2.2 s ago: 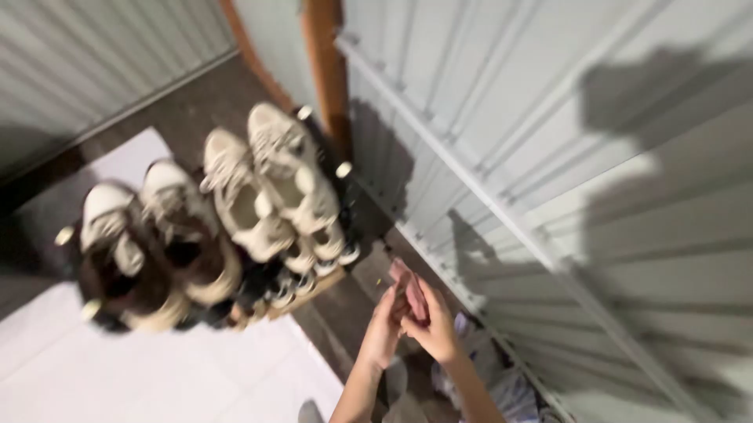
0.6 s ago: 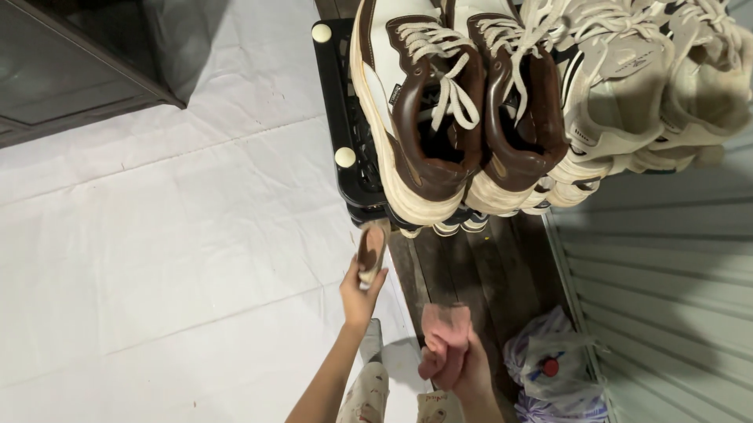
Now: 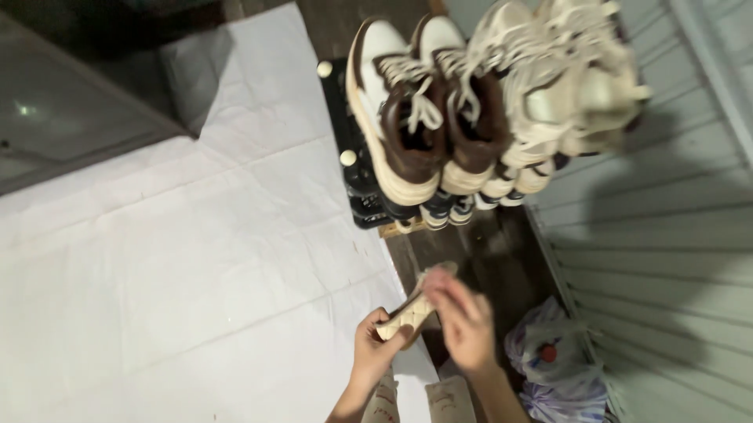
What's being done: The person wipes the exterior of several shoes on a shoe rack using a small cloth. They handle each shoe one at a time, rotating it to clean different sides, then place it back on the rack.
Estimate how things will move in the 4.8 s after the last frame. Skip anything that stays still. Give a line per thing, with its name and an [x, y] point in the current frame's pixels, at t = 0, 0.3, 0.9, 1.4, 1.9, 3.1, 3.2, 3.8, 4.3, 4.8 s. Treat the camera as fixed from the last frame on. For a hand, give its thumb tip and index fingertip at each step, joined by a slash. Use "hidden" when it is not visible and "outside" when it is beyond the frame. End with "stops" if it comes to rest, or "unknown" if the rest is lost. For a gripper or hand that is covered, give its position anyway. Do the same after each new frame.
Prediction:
pink cloth: [439, 286] [483, 323] [743, 416] outside outside outside outside outside outside outside
cream quilted ballet flat: [412, 309] [459, 340] outside outside outside outside outside outside outside outside
left hand: [406, 328]/[387, 337] [446, 350]/[418, 349] outside outside outside outside outside outside outside outside
right hand: [453, 306]/[432, 291] [488, 352]/[472, 336] outside outside outside outside outside outside outside outside

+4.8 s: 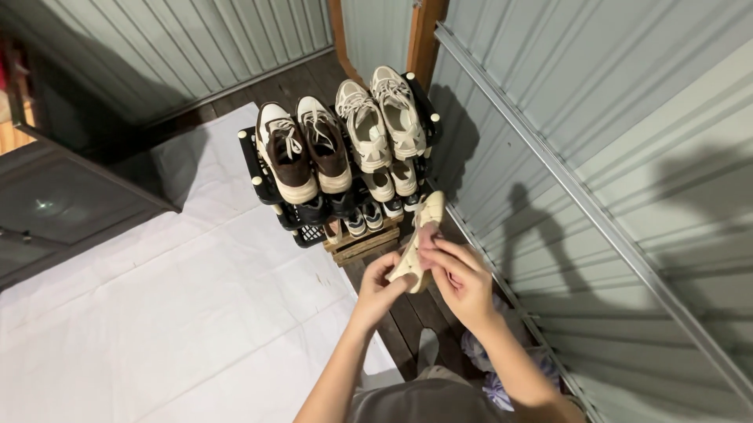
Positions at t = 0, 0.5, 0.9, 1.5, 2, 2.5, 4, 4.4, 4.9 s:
pink cloth: [428, 241] [458, 217] [464, 234] [458, 233] [480, 232] [449, 218] [474, 197] [481, 193] [471, 196]
cream quilted ballet flat: [418, 243] [407, 246] [426, 244] [437, 271] [406, 231] [416, 227] [455, 222] [467, 227] [456, 223]
left hand: [413, 279]/[404, 278] [392, 298]/[376, 295] [410, 292]/[419, 286] [418, 259]/[426, 249] [413, 239]/[395, 225] [432, 224]/[414, 219] [440, 227]/[426, 196] [455, 232]/[437, 198] [448, 222]/[412, 186]
right hand: [433, 261]/[422, 252] [445, 219]/[445, 205] [447, 231]/[461, 225] [438, 243]/[450, 215] [469, 232]/[486, 216] [438, 238]/[434, 225] [470, 199]/[471, 194] [475, 193]/[473, 187] [470, 187]/[477, 180]

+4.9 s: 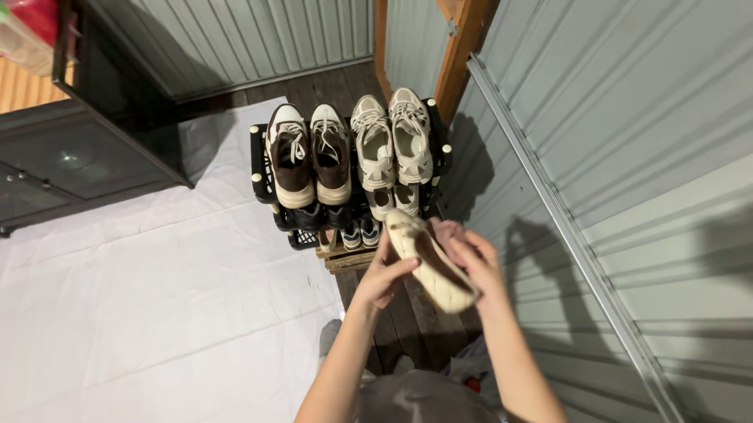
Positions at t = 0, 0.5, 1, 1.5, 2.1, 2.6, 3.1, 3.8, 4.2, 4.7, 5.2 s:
pink cloth: [451, 237] [378, 210] [358, 188] [310, 179] [334, 185] [446, 222] [482, 206] [490, 182] [488, 196] [497, 186] [451, 213]
cream quilted ballet flat: [429, 262] [362, 199] [343, 189] [327, 183] [331, 186] [405, 210] [454, 230] [456, 252] [454, 239] [439, 225] [446, 238]
left hand: [419, 260]/[394, 214] [355, 204]/[315, 195] [336, 196]/[296, 181] [312, 192]/[282, 186] [320, 194]/[286, 180] [374, 200]/[370, 176] [437, 204]/[442, 181] [467, 205]/[475, 193] [466, 190]/[471, 183] [444, 197]/[441, 183] [448, 233]/[426, 202]
right hand: [449, 228]/[462, 221] [378, 225]/[369, 212] [357, 207]/[351, 193] [308, 196]/[296, 180] [333, 201]/[322, 188] [448, 221]/[454, 217] [474, 207]/[479, 189] [498, 195]/[487, 185] [492, 209]/[483, 201] [505, 196]/[501, 180] [455, 231]/[450, 217]

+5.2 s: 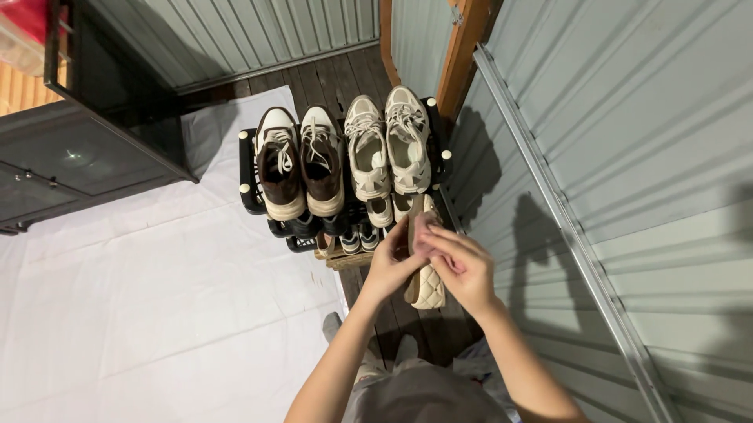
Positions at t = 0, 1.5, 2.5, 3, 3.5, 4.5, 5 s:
pink cloth: [426, 235] [426, 235] [474, 255] [464, 273] [448, 262] [445, 261] [470, 244]
cream quilted ballet flat: [424, 258] [400, 274] [445, 279] [396, 234] [397, 241] stops
left hand: [424, 255]/[404, 217] [417, 288]/[399, 223] [442, 305]/[434, 233] [389, 245]/[362, 210] [413, 263]/[367, 229] [429, 265]/[370, 238] [394, 256]/[358, 240]
right hand: [431, 254]/[424, 240] [424, 249]/[418, 239] [477, 235]/[476, 222] [457, 280]/[458, 263] [450, 276]/[452, 257] [435, 270]/[437, 257] [466, 244]/[473, 230]

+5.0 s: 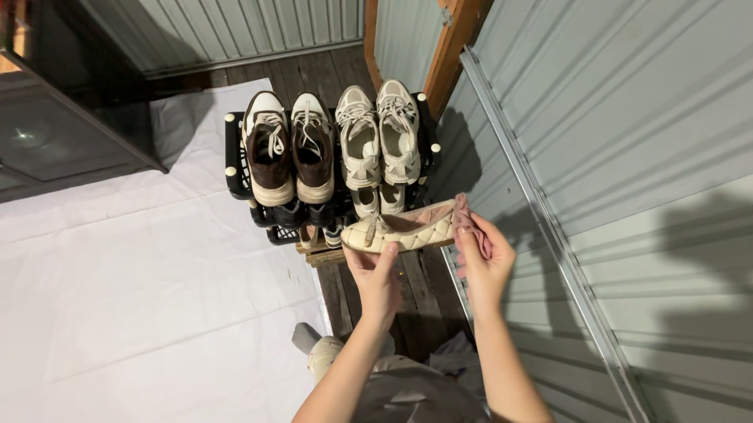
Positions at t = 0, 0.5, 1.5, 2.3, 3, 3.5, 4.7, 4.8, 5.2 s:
pink cloth: [468, 229] [437, 248] [469, 240] [387, 291] [296, 301] [283, 294] [310, 254] stops
cream quilted ballet flat: [402, 229] [414, 260] [447, 289] [334, 261] [273, 262] [260, 253] [268, 229] [271, 228] [280, 228]
left hand: [396, 240]/[360, 225] [380, 253]/[379, 234] [429, 267]/[436, 263] [320, 234]/[343, 241] [278, 304]/[277, 270] [281, 297]/[276, 284] [288, 249]/[281, 247] [292, 245]/[284, 242] [298, 242]/[291, 238]
right hand: [465, 229]/[471, 216] [442, 251]/[448, 247] [466, 244]/[465, 230] [375, 282]/[371, 267] [294, 300]/[290, 298] [277, 291]/[277, 279] [310, 244]/[312, 240] stops

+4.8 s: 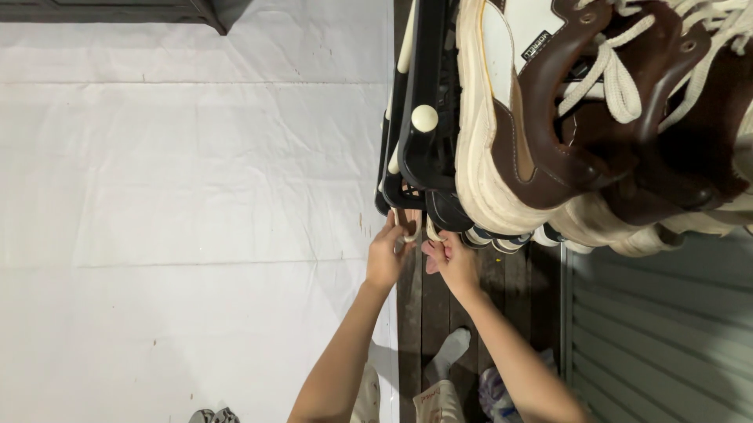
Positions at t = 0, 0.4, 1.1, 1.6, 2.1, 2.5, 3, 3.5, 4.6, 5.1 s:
pink cloth: [434, 256] [436, 260] [435, 258] [439, 266] [471, 352] outside outside outside hidden hidden
cream quilted ballet flat: [407, 223] [413, 219] [417, 221] [424, 222] stops
cream quilted ballet flat: [434, 230] [434, 234] [437, 235] [444, 240] [461, 286] [576, 347] outside outside outside outside
left hand: [417, 242]/[407, 236] [420, 233]/[413, 225] [421, 236]/[414, 228] [410, 251]/[397, 224] [436, 323]/[425, 299] [560, 386]/[574, 385] outside outside outside outside
right hand: [438, 242]/[441, 236] [438, 247]/[441, 244] [435, 247]/[439, 244] [438, 257]/[442, 252] [472, 331]/[473, 319] [585, 412]/[583, 391] outside unknown

